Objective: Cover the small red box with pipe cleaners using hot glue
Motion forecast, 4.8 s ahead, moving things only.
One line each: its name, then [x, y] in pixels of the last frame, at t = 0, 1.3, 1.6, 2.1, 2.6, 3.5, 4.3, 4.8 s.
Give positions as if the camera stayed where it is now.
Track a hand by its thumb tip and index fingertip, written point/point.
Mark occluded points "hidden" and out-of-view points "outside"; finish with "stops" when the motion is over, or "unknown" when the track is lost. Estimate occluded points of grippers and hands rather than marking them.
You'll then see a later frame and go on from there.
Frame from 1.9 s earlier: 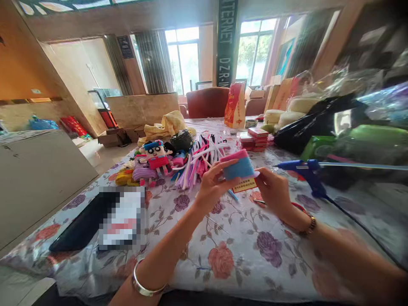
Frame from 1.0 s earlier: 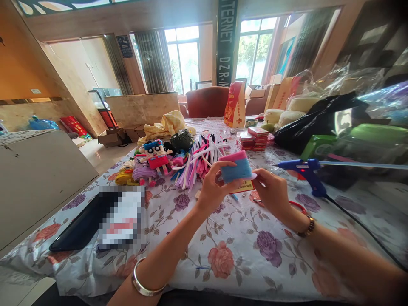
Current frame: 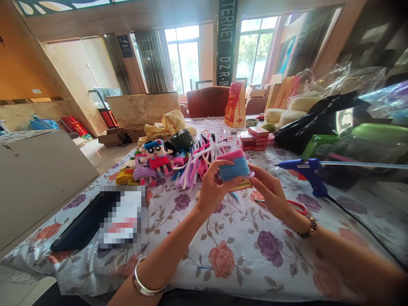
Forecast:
right hand: [250, 178]/[244, 166] [252, 172]/[252, 172] [253, 173]/[253, 173] [252, 174]/[254, 174] [252, 174]/[253, 175] stops

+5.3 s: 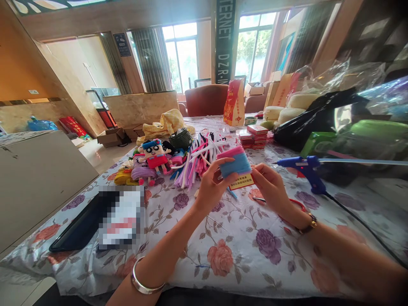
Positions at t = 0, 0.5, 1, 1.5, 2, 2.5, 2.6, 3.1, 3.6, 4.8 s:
small red box wrapped in pink and blue pipe cleaners: [236, 167] [236, 169] [242, 177] [245, 180] [249, 181] [250, 182] [251, 181] [249, 181] [242, 177] [240, 178]
left hand: [240, 174]/[234, 162] [238, 177]/[230, 162] [240, 187]/[237, 168] [241, 189]/[239, 167] [242, 190]/[235, 155] [242, 191]/[236, 159] [242, 189]/[236, 159] [242, 187]/[236, 161] [238, 181]/[230, 158] [245, 190]/[237, 164]
right hand: [252, 171]/[251, 177] [250, 175]/[253, 180] [253, 191]/[246, 181] [251, 196]/[243, 169] [256, 200]/[242, 169] [252, 201]/[247, 166] [251, 199]/[247, 169] [249, 198]/[243, 171] [251, 195]/[238, 164] [244, 193]/[238, 166]

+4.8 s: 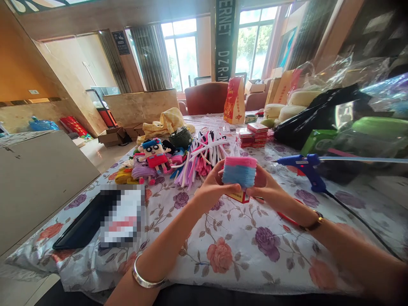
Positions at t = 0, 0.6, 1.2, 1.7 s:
left hand: [244, 188]/[236, 163] [244, 185]/[235, 162] [246, 189]/[232, 155] [233, 170]/[230, 152]
right hand: [243, 191]/[237, 165] [239, 188]/[236, 165] [240, 194]/[236, 166] [248, 182]/[236, 161]

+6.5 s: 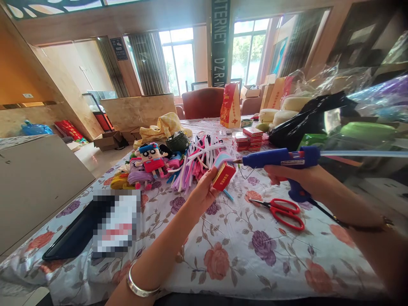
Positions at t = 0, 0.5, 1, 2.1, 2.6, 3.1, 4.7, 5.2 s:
small red box wrapped in pink and blue pipe cleaners: [222, 172] [223, 172] [223, 173] hidden hidden [221, 171] [214, 168] [214, 168]
right hand: [261, 166]/[273, 178] [258, 170]/[270, 176] [258, 171]/[271, 177] [259, 170]/[279, 179] [259, 171]/[277, 179] [260, 175]/[270, 175] [286, 165]/[291, 170] [287, 166]/[288, 169]

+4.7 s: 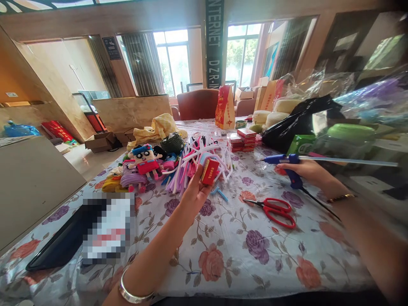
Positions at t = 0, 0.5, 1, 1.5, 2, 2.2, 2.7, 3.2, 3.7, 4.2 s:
small red box wrapped in pink and blue pipe cleaners: [208, 169] [209, 170] [210, 170] [217, 173] [224, 177] [226, 178] [227, 181] stops
left hand: [202, 163]/[205, 161] [200, 165]/[205, 162] [202, 165]/[205, 163] [212, 167]/[212, 169] [219, 175]/[218, 166] [226, 180]/[221, 165] [234, 191]/[219, 161] [236, 195]/[219, 167] [237, 194]/[217, 170] [238, 195]/[217, 172]
right hand: [278, 165]/[282, 171] [279, 167]/[280, 169] [284, 174]/[287, 173] [250, 169]/[245, 163] [237, 175]/[229, 170] [239, 177]/[229, 173] [239, 180]/[223, 174] [242, 178]/[228, 174] [239, 178]/[228, 179] [239, 182]/[224, 184]

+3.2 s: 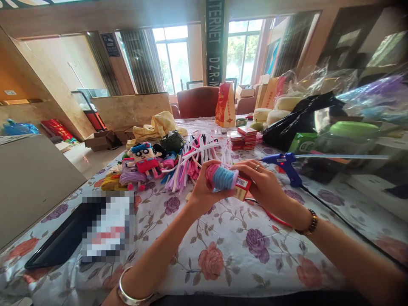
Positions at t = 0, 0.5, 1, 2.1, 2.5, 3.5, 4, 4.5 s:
left hand: [236, 193]/[219, 165] [238, 193]/[217, 168] [238, 193]/[217, 170] [227, 179]/[214, 164] [227, 180]/[215, 165] [227, 186]/[235, 175] [226, 187]/[236, 181] [227, 188]/[236, 182]
right hand: [243, 176]/[229, 172] [239, 176]/[229, 177] [239, 180]/[224, 182] [227, 188]/[240, 192] [228, 191]/[239, 193] [238, 183]/[224, 173] [242, 183]/[223, 170] [239, 184]/[223, 169]

